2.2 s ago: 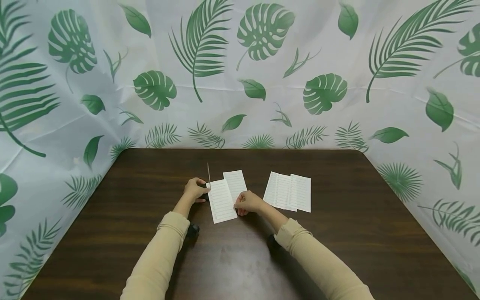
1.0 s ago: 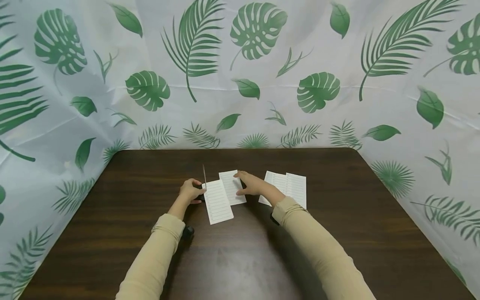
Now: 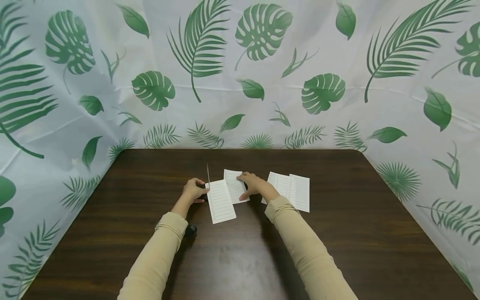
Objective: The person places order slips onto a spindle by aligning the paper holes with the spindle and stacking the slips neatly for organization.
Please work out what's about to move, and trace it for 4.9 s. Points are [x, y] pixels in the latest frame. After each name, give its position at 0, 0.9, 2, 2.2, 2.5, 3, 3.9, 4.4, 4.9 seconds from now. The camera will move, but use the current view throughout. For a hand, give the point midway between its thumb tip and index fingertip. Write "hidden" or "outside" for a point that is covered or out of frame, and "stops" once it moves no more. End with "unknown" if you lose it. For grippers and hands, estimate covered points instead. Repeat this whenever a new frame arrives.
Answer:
white lined order slip: [236, 187] [241, 176] [245, 177] [244, 179] [243, 181] [241, 183] [231, 181] [227, 185] [222, 182]
left hand: [215, 187] [215, 187] [214, 186] [214, 185] [212, 185] [211, 182] [223, 175] [227, 178] [220, 172]
right hand: [247, 188] [256, 180] [263, 180] [262, 183] [259, 186] [257, 189] [247, 187] [243, 191] [242, 192]

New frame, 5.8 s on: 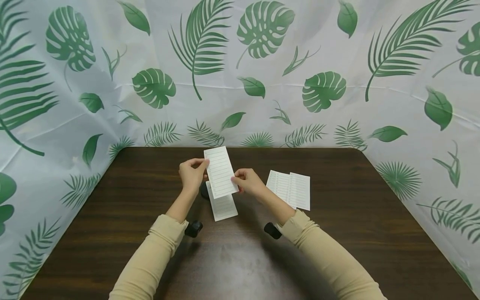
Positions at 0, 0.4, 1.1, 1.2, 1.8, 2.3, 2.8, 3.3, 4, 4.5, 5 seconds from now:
white lined order slip: [221, 172] [221, 172] [219, 172] [219, 172] [220, 184] [220, 192] [220, 195] stops
left hand: [216, 160] [216, 161] [215, 161] [215, 161] [215, 173] [215, 182] stops
right hand: [239, 180] [240, 181] [239, 183] [239, 184] [239, 192] [238, 199] [239, 202] [240, 204] [240, 203] stops

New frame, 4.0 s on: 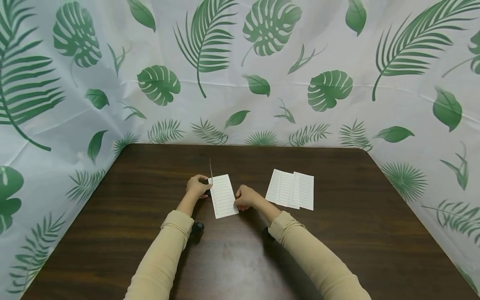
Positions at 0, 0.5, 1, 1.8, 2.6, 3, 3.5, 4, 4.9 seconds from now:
right hand: [244, 202] [243, 201] [243, 198] [261, 190] [295, 185] [304, 184] [317, 188] [317, 191] [318, 192]

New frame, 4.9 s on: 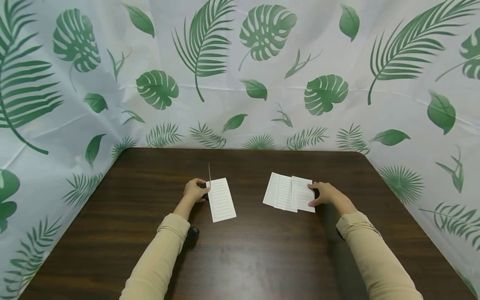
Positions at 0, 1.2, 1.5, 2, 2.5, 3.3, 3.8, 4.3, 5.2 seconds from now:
white lined order slip: [304, 194] [304, 195] [303, 191] [303, 192] [303, 193] [303, 192] [302, 192] [302, 191] [290, 187]
right hand: [316, 195] [317, 195] [321, 187] unknown

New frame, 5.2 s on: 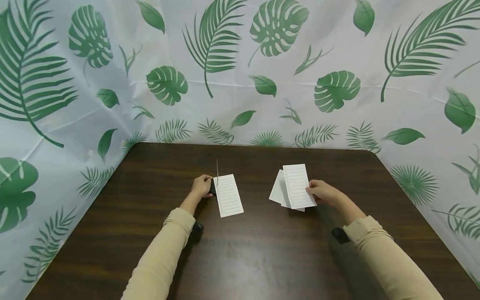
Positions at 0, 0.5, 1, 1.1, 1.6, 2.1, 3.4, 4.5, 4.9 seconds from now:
white lined order slip: [299, 186] [285, 184] [274, 183] [271, 184] [257, 187] [249, 184] [230, 166] stops
left hand: [220, 178] [219, 178] [221, 175] [225, 175] [248, 178] [247, 181] [225, 153] [223, 156] [223, 158]
right hand: [312, 190] [300, 188] [288, 187] [285, 188] [274, 190] [268, 193] [250, 176] [247, 180] [247, 181]

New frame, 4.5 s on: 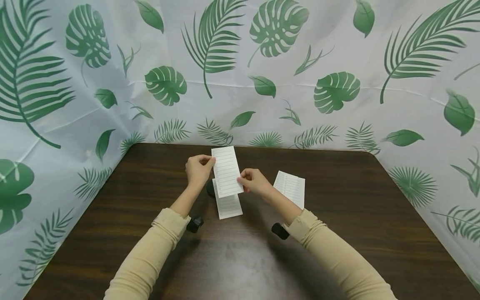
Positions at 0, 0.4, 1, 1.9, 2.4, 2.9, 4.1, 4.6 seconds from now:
white lined order slip: [227, 172] [226, 170] [226, 176] [227, 187] [227, 192] stops
left hand: [222, 158] [222, 159] [222, 163] [222, 174] [222, 180] stops
right hand: [247, 181] [247, 182] [246, 186] [245, 196] [247, 199] [247, 202] [247, 201] [250, 197]

